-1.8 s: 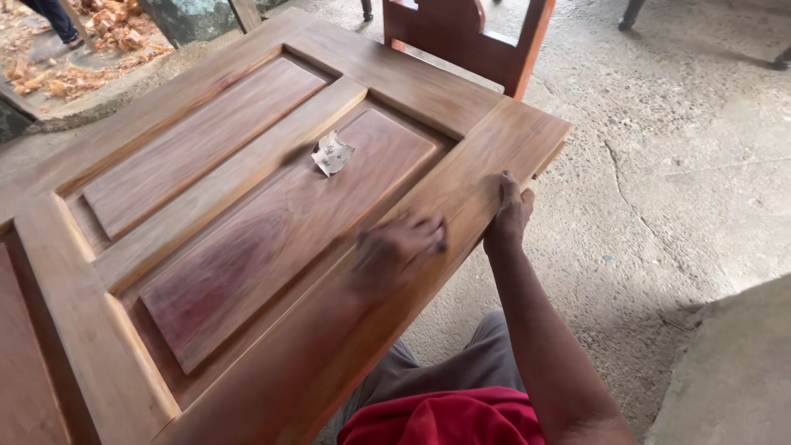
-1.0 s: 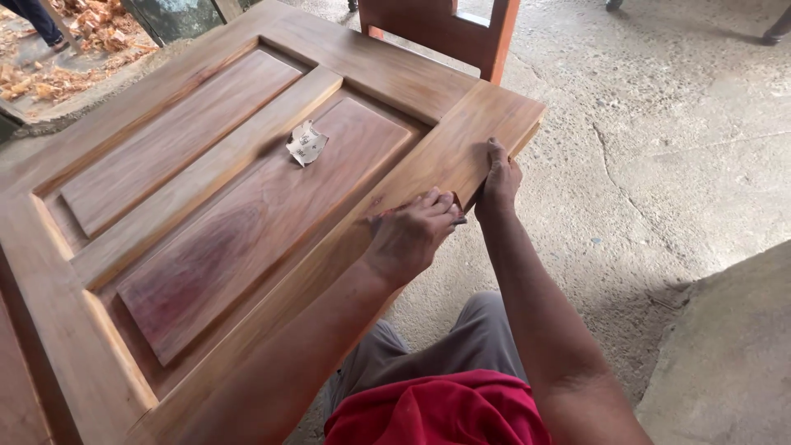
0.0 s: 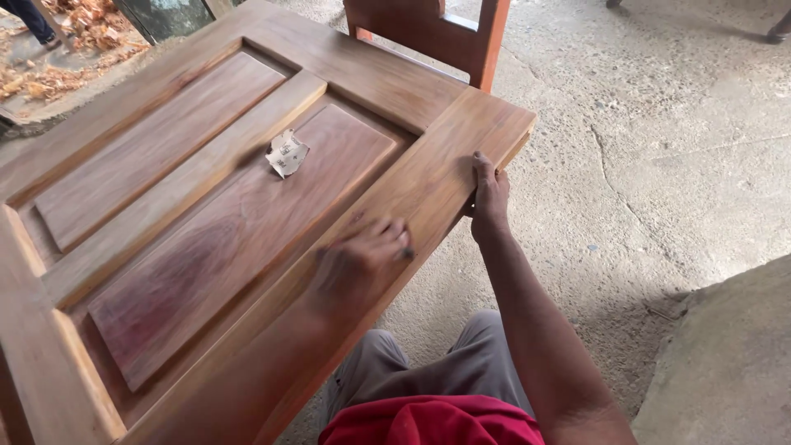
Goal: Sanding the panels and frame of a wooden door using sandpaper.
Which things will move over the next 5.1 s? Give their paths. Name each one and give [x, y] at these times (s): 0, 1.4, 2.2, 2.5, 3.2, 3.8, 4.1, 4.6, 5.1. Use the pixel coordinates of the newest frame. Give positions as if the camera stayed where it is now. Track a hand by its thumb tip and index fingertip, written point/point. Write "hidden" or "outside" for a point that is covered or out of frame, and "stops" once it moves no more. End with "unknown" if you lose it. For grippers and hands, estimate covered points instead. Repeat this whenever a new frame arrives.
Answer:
red and black folded sandpaper: [367, 248] [360, 238] [435, 163] [396, 210] [264, 338] [241, 390] [262, 339] [269, 441] outside
left hand: [387, 259]/[401, 242] [387, 259]/[402, 232] [469, 172]/[474, 158] [436, 225]/[450, 207] [317, 343]/[320, 313] [278, 400]/[297, 359] [294, 353]/[305, 321] outside/[328, 422] outside
right hand: [480, 154]/[479, 162] [505, 111]/[525, 116] [532, 105]/[526, 112] [529, 108]/[522, 113] [514, 112]/[522, 110] [464, 126]/[480, 116] [464, 128]/[479, 112] [478, 123]/[527, 111] [474, 129]/[529, 110]

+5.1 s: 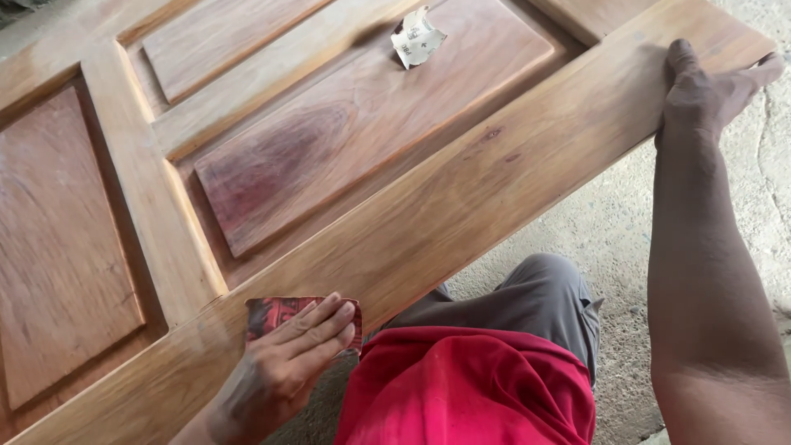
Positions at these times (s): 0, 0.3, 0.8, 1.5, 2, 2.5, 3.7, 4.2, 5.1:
red and black folded sandpaper: [300, 321] [439, 218] [375, 248] [447, 180] [368, 191] [213, 349] [176, 335] [189, 285] [334, 227]
left hand: [333, 346]/[363, 319] [468, 253]/[481, 233] [418, 282]/[429, 259] [480, 213]/[495, 193] [401, 209]/[425, 180] [252, 364]/[268, 328] [224, 324]/[224, 298] [233, 288]/[234, 264] [282, 202]/[300, 184]
right hand: [683, 49]/[778, 48] [694, 44]/outside [694, 48]/[782, 49] [698, 30]/[789, 26] [686, 31]/[771, 30] [607, 42]/[658, 36] unknown

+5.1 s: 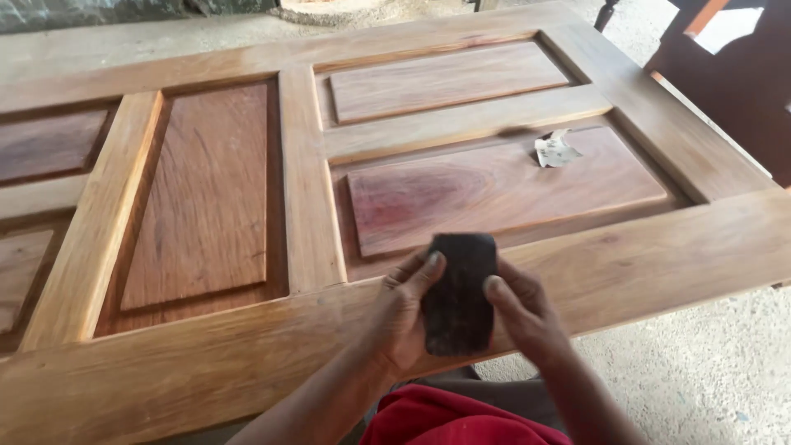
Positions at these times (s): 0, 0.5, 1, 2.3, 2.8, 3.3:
red and black folded sandpaper: [460, 293] [499, 267] [455, 262] [390, 252] [387, 253] [383, 251]
left hand: [434, 256]/[449, 247] [276, 336]/[251, 305] [226, 350]/[223, 352] [162, 350]/[160, 358] [171, 341]/[164, 348] [175, 336]/[174, 340]
right hand: [492, 283]/[474, 256] [486, 283]/[454, 263] [433, 291]/[401, 273] [404, 267]/[369, 266] [417, 270]/[381, 264] [487, 261]/[446, 248]

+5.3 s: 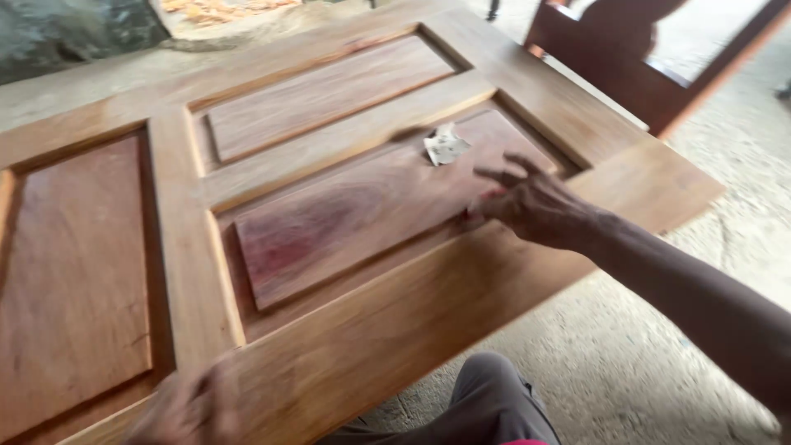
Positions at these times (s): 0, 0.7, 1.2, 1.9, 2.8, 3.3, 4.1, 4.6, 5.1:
red and black folded sandpaper: [484, 208] [386, 257] [517, 199] [476, 213] [576, 174] [585, 169] [604, 166] [527, 198] [520, 199]
right hand: [491, 219]/[448, 224] [648, 215]/[667, 196] [649, 201]/[670, 188] [650, 202]/[660, 191] [644, 203]/[660, 188] [651, 200]/[670, 185] [649, 202]/[670, 187] [648, 204]/[665, 188] [643, 204]/[659, 190]

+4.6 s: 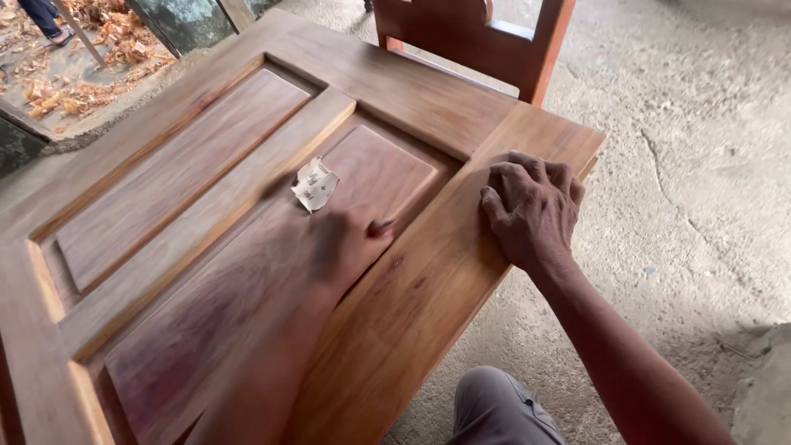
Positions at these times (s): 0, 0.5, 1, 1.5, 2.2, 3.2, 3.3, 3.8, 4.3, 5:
red and black folded sandpaper: [379, 230] [371, 236] [361, 244] [340, 266] [358, 247] [225, 410] [217, 429] [271, 358] [335, 264] [261, 342]
left hand: [387, 231]/[370, 231] [377, 234]/[361, 237] [369, 242]/[352, 247] [348, 266]/[336, 267] [364, 252]/[355, 252] [244, 397]/[228, 397] [235, 406]/[215, 413] [274, 349]/[261, 352] [338, 259]/[322, 261] [264, 333]/[248, 337]
right hand: [487, 193]/[497, 169] [485, 193]/[495, 170] [484, 191]/[492, 169] [481, 191]/[494, 168] [482, 189]/[494, 166] [484, 191]/[491, 170] [480, 192]/[490, 171] [484, 186]/[488, 163] [474, 187]/[481, 163] [473, 183]/[479, 166]

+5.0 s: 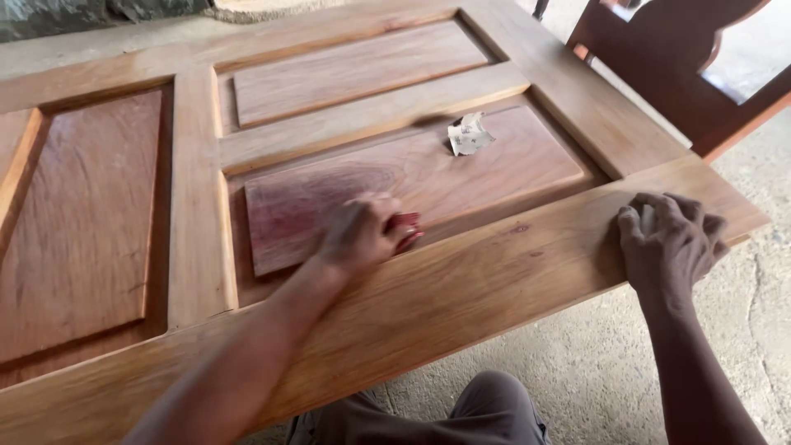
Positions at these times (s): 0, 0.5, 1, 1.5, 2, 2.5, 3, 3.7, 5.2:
red and black folded sandpaper: [402, 231] [307, 259] [514, 198] [459, 215] [398, 232] [466, 207] [265, 271] [531, 188] [303, 208]
left hand: [409, 227]/[395, 222] [325, 260]/[304, 254] [519, 198]/[504, 191] [466, 211]/[452, 207] [397, 236]/[387, 225] [473, 209]/[454, 205] [285, 270]/[263, 264] [515, 184]/[503, 177] [202, 262]/[189, 232]
right hand: [627, 218]/[640, 208] [628, 221]/[638, 214] [629, 218]/[636, 207] [620, 222]/[626, 212] [629, 213]/[634, 205] [625, 211]/[633, 205] [632, 212]/[636, 203] [517, 211]/[533, 183] [293, 230]/[279, 216]

